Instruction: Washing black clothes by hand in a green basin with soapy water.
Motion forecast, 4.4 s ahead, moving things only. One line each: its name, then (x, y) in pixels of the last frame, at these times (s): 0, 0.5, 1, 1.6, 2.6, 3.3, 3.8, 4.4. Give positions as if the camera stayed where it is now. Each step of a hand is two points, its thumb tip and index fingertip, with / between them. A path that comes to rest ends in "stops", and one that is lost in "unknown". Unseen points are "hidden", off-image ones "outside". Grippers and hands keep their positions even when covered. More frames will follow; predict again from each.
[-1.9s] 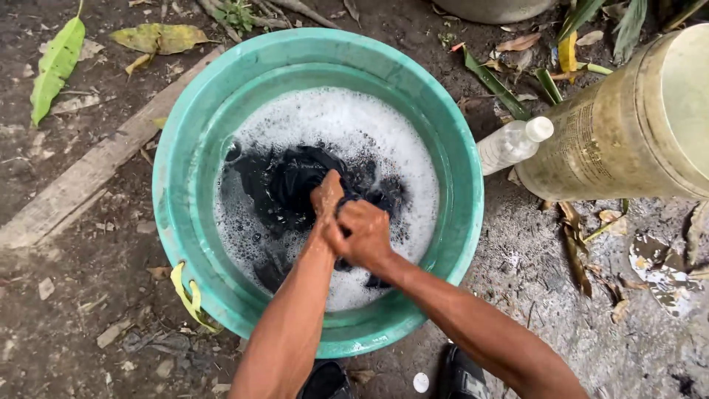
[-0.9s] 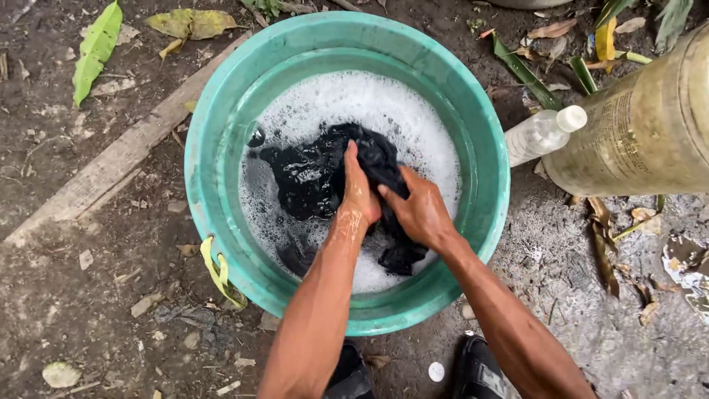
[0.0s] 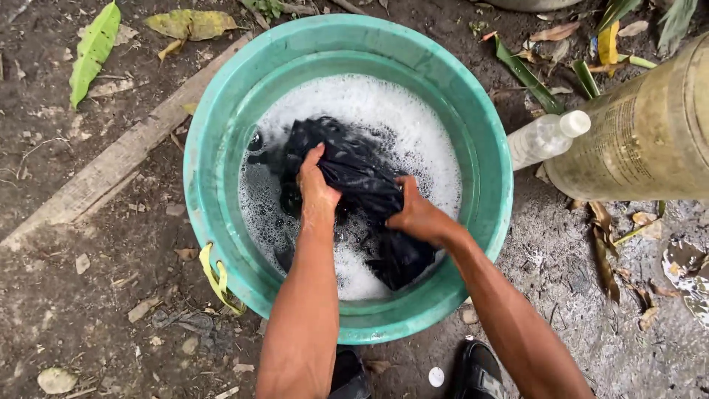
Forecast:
black garment: (360, 183) (343, 177) (338, 179) (344, 178) (359, 176) (351, 189) (350, 189) (353, 179)
left hand: (319, 145)/(326, 142) (310, 161)/(321, 164) (361, 141)/(375, 142) (360, 158)/(368, 160) (327, 148)/(336, 151) (340, 160)/(351, 155) (350, 162)/(359, 163) (358, 166)/(366, 172)
right hand: (385, 221)/(392, 182) (372, 181)/(386, 158) (332, 186)/(342, 176) (350, 156)/(361, 164) (380, 145)/(390, 159) (336, 152)/(352, 152) (342, 176)/(361, 184) (361, 169)/(372, 170)

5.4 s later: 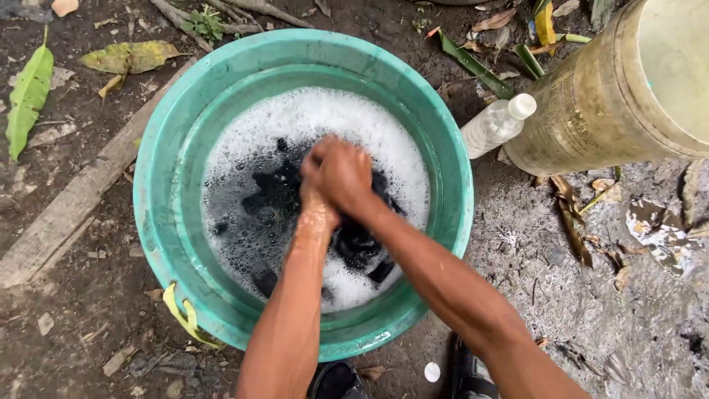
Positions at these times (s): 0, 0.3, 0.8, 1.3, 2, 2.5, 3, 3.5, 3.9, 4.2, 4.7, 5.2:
black garment: (332, 199) (344, 199) (362, 185) (358, 199) (363, 220) (371, 205) (368, 203) (368, 209) (368, 209) (327, 174) (322, 177) (338, 203)
left hand: (320, 162)/(330, 161) (330, 166)/(345, 165) (346, 170)/(345, 172) (316, 157)/(335, 158) (330, 154)/(342, 159) (317, 158)/(329, 168) (294, 155)/(306, 165) (327, 153)/(338, 160) (321, 151)/(331, 157) (248, 154)/(274, 152) (287, 166)/(289, 160) (312, 165)/(326, 170)
right hand: (310, 165)/(316, 162) (325, 163)/(332, 164) (352, 126)/(355, 141) (322, 148)/(325, 141) (334, 166)/(340, 167) (329, 148)/(341, 159) (318, 173)/(323, 166) (332, 152)/(336, 168) (312, 167)/(319, 173) (349, 110)/(353, 141) (330, 172)/(337, 160) (301, 156)/(314, 170)

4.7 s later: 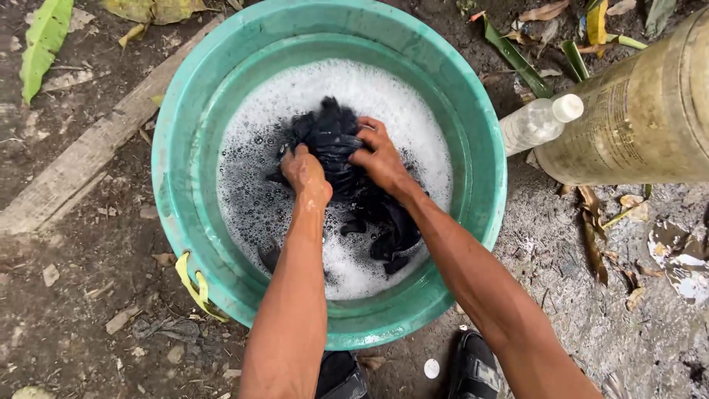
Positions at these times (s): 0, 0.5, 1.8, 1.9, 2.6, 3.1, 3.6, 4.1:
black garment: (338, 161) (352, 190) (365, 195) (368, 193) (398, 127) (378, 93) (336, 173) (332, 159)
left hand: (302, 145)/(305, 139) (328, 147)/(341, 154) (331, 148)/(346, 150) (334, 146)/(352, 151) (374, 152)/(413, 180) (282, 95)/(315, 95) (365, 173)/(375, 172) (340, 167)/(325, 164)
right hand: (347, 156)/(355, 145) (320, 136)/(331, 152) (346, 132)/(357, 142) (347, 121)/(361, 133) (459, 7)/(464, 10) (443, 12)/(451, 22) (349, 157)/(361, 166) (381, 152)/(394, 159)

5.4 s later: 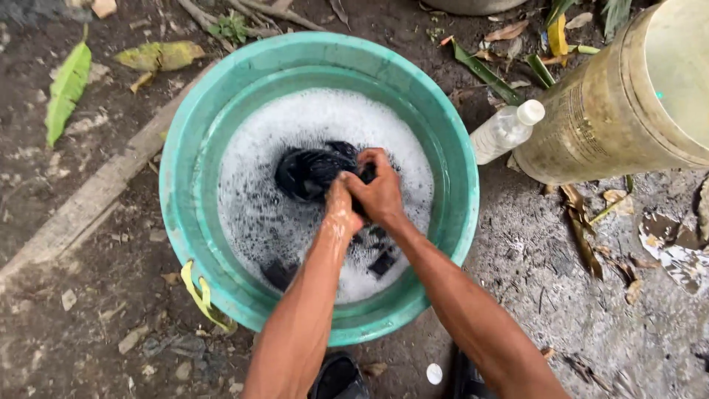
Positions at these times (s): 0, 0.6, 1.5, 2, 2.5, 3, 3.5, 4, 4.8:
black garment: (323, 174) (315, 170) (323, 173) (321, 175) (321, 174) (354, 159) (328, 156) (328, 170) (336, 161)
left hand: (346, 179)/(354, 181) (327, 169)/(346, 167) (342, 169)/(357, 169) (346, 170)/(364, 169) (344, 167)/(352, 167) (304, 145)/(344, 155) (294, 129)/(277, 127) (336, 153)/(353, 160) (339, 167)/(363, 154)
right hand: (342, 179)/(353, 175) (330, 180)/(340, 188) (365, 142)/(370, 160) (356, 154)/(362, 170) (354, 175)/(368, 150) (389, 163)/(385, 140) (386, 191)/(391, 175) (357, 226)/(366, 188) (380, 186)/(388, 181)

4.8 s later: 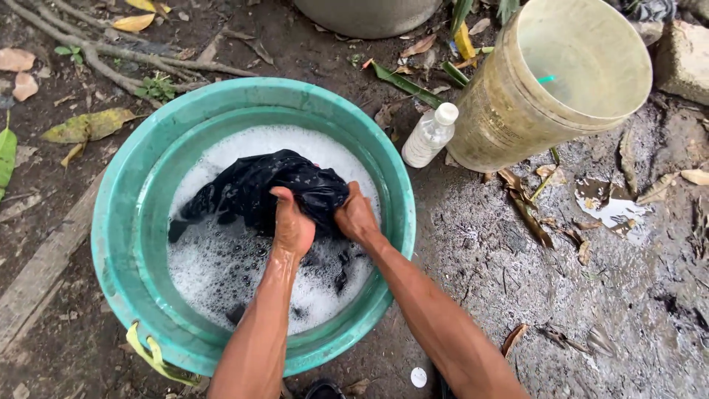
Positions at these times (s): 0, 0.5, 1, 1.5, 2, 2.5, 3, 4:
black garment: (282, 186) (281, 187) (265, 199) (275, 186) (273, 202) (272, 200) (273, 210) (269, 195)
left hand: (282, 191)/(305, 174) (259, 172)/(274, 166) (297, 203)/(297, 205) (261, 174)/(277, 169) (283, 195)/(297, 187) (293, 204)/(300, 197) (292, 220)/(294, 222) (308, 209)/(317, 211)
right hand: (332, 201)/(339, 195) (313, 218)/(308, 190) (336, 236)/(340, 214) (327, 200)/(317, 189) (319, 192)/(319, 191) (301, 192)/(315, 187) (333, 205)/(344, 197) (299, 211)/(313, 215)

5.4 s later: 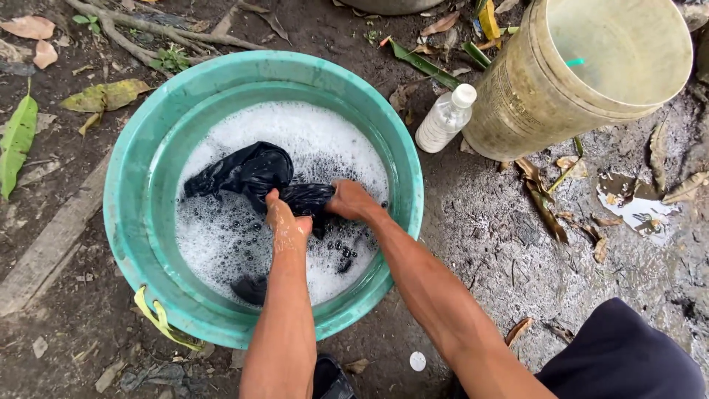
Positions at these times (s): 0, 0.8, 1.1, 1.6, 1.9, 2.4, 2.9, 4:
black garment: (271, 180) (284, 176) (283, 180) (280, 184) (284, 177) (281, 187) (295, 184) (282, 193)
left hand: (271, 189)/(281, 185) (302, 185)/(308, 182) (313, 178)/(325, 180) (307, 193)/(326, 192) (291, 193)/(317, 198) (301, 164)/(321, 159) (282, 170)/(294, 163) (297, 191)/(312, 195)
right hand: (323, 207)/(331, 197) (323, 189)/(329, 186) (311, 174)/(329, 183) (306, 177)/(325, 174) (296, 205)/(305, 217) (293, 206)/(310, 212) (338, 184)/(343, 156) (293, 202)/(303, 203)

